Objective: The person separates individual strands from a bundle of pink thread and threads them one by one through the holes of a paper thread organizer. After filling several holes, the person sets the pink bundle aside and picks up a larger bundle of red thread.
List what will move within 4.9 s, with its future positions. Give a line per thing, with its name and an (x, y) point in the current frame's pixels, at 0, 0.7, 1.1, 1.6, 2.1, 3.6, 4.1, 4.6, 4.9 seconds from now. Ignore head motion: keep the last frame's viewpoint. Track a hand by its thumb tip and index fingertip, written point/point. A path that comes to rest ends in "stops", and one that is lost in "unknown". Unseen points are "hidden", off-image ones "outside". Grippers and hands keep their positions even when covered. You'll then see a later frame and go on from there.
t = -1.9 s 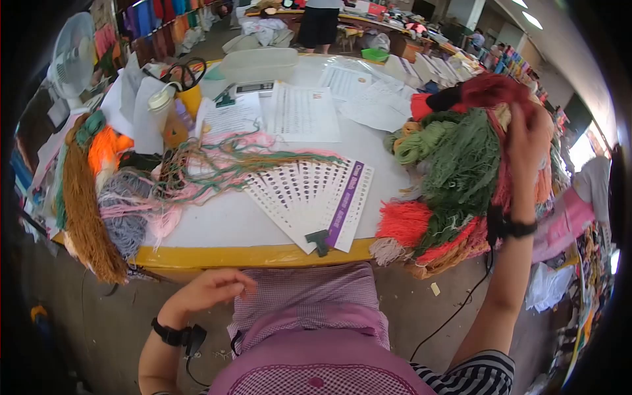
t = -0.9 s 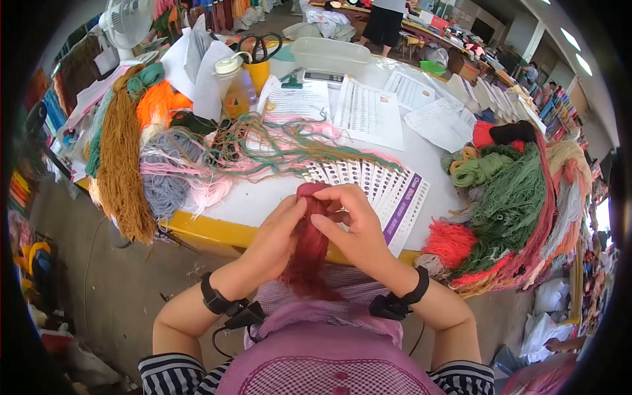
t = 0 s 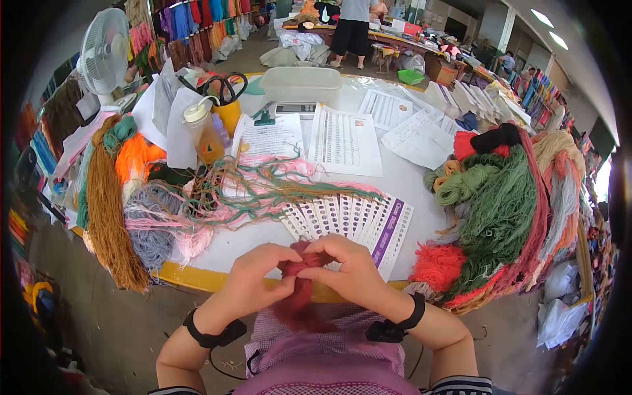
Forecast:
dark pink thread bundle: (301, 272) (289, 242) (273, 256) (265, 285) (279, 306) (286, 241) (283, 241) (286, 236) (281, 233)
left hand: (293, 279)/(294, 259) (279, 249)/(271, 225) (237, 261)/(253, 247) (216, 280)/(219, 241) (269, 268)/(309, 291) (323, 238)/(330, 222) (303, 230)/(321, 221) (317, 238)/(325, 232) (308, 234)/(315, 240)
right hand: (304, 274)/(308, 254) (314, 228)/(305, 229) (304, 247)/(302, 248) (290, 256)/(287, 258) (292, 302)/(276, 291) (320, 250)/(304, 251) (313, 255)/(304, 254) (331, 241)/(324, 243) (333, 235)/(328, 240)

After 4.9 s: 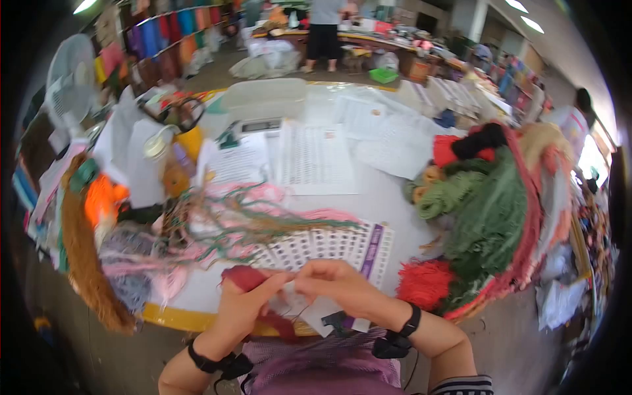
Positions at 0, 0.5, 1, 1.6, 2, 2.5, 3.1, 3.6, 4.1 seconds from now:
dark pink thread bundle: (247, 280) (267, 311) (268, 317) (178, 329) (167, 315) (230, 301) (211, 292) (221, 287) (222, 289)
fan of white and purple thread organizer cards: (334, 255) (334, 255) (334, 255) (334, 255) (334, 255) (334, 255) (334, 255) (331, 279) (337, 273)
left hand: (275, 280)/(284, 283) (294, 310)/(298, 318) (286, 310)/(290, 321) (156, 292)/(157, 308) (171, 290)/(182, 283) (262, 298)/(268, 284) (242, 283)/(253, 286) (250, 281)/(257, 278) (237, 276)/(240, 279)
right hand: (302, 278)/(297, 282) (298, 316)/(304, 312) (291, 321)/(295, 319) (463, 131)/(465, 129) (411, 156)/(404, 163) (283, 281)/(280, 278) (272, 269)/(273, 267) (269, 286)/(268, 272) (276, 288)/(274, 273)

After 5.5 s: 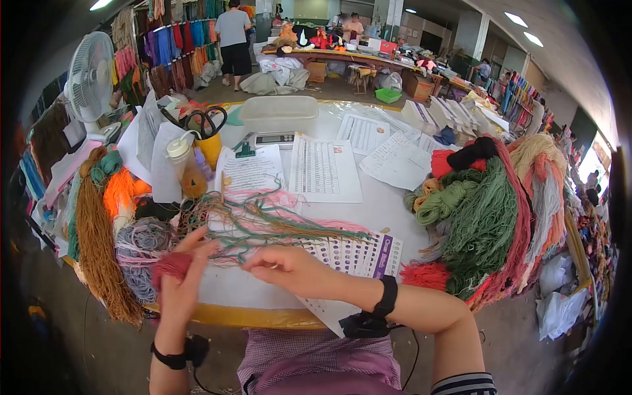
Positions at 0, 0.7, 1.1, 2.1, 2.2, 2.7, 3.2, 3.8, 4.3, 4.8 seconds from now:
dark pink thread bundle: (173, 268) (231, 291) (239, 275) (235, 287) (245, 284) (247, 279) (252, 270) (263, 277) (159, 287) (232, 285)
fan of white and purple thread organizer cards: (348, 271) (348, 271) (348, 271) (348, 271) (348, 271) (348, 271) (333, 282) (342, 277) stops
left hand: (202, 253)/(211, 240) (218, 248)/(230, 251) (262, 258)/(277, 245) (255, 268)/(267, 263) (273, 270)/(282, 270) (279, 268)/(283, 272) (287, 268)/(289, 269) (294, 286)/(305, 278) (138, 221)/(139, 229) (247, 260)/(270, 247)
right hand: (254, 276)/(250, 273) (335, 224)/(332, 237) (275, 272)/(267, 263) (342, 225)/(341, 224) (318, 247)/(317, 245) (296, 260)/(298, 259) (298, 278)/(296, 266) (290, 272)/(300, 250) (301, 282)/(302, 271) (258, 281)/(254, 277)

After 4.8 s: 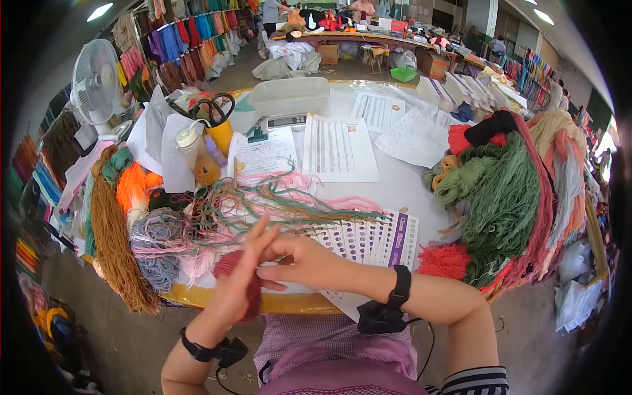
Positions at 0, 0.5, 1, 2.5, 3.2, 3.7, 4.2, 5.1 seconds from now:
dark pink thread bundle: (237, 271) (244, 271) (258, 260) (272, 264) (257, 257) (254, 256) (151, 266) (232, 273)
fan of white and purple thread organizer cards: (357, 255) (357, 255) (357, 255) (357, 255) (347, 269) (346, 268) (350, 265) (339, 270)
left hand: (251, 244)/(277, 230) (243, 238)/(267, 230) (300, 254)/(309, 243) (301, 247)/(310, 250) (287, 248)/(289, 247) (293, 255)/(292, 250) (145, 226)/(150, 227) (213, 233)/(237, 225)
right hand: (265, 266)/(262, 262) (326, 229)/(322, 233) (316, 255)/(314, 256) (322, 242)/(322, 240) (315, 258)/(314, 246) (306, 250)/(320, 243) (319, 248)/(320, 218) (371, 175)/(363, 188)

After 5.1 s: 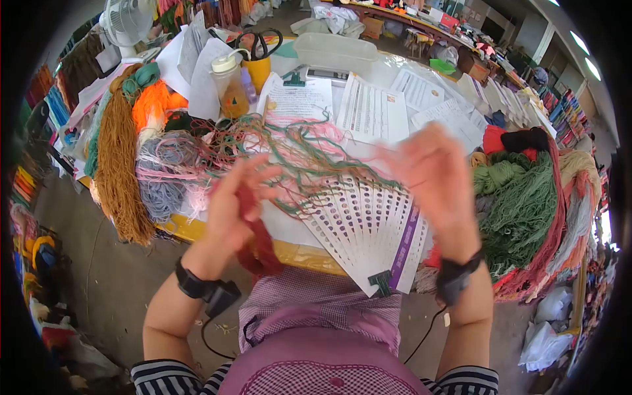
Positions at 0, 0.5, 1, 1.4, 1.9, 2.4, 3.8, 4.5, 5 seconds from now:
dark pink thread bundle: (248, 209) (274, 212) (222, 208) (232, 213) (296, 205) (301, 198) (231, 198) (292, 207) (285, 201)
left hand: (240, 160)/(265, 159) (303, 177)/(322, 168) (216, 165)/(227, 151) (237, 172)/(254, 172) (327, 193)/(333, 196) (340, 203)/(340, 207) (212, 143)/(256, 152) (300, 160)/(336, 172) (297, 161)/(327, 163)
right hand: (437, 134)/(429, 144) (308, 217)/(302, 205) (469, 145)/(468, 149) (516, 128)/(512, 130) (352, 200)/(352, 200) (348, 211)/(349, 200) (331, 185)/(327, 193) (327, 199)/(320, 204) (337, 186)/(329, 193)

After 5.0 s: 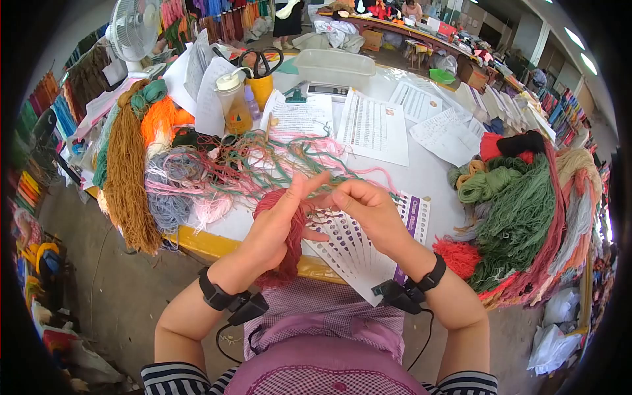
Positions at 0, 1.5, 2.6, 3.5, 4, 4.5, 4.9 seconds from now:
dark pink thread bundle: (286, 212) (314, 217) (311, 212) (306, 204) (295, 201) (301, 203) (302, 204)
left hand: (297, 174)/(326, 176) (345, 209)/(350, 213) (348, 209)/(350, 213) (341, 208)/(341, 211) (331, 201)/(332, 202) (339, 207)/(340, 206) (342, 207)/(341, 209)
right hand: (335, 197)/(328, 204) (360, 210)/(360, 208) (359, 213)/(360, 211) (356, 220)/(358, 209) (353, 221)/(355, 209) (351, 213)/(350, 211) (352, 212)/(351, 212)

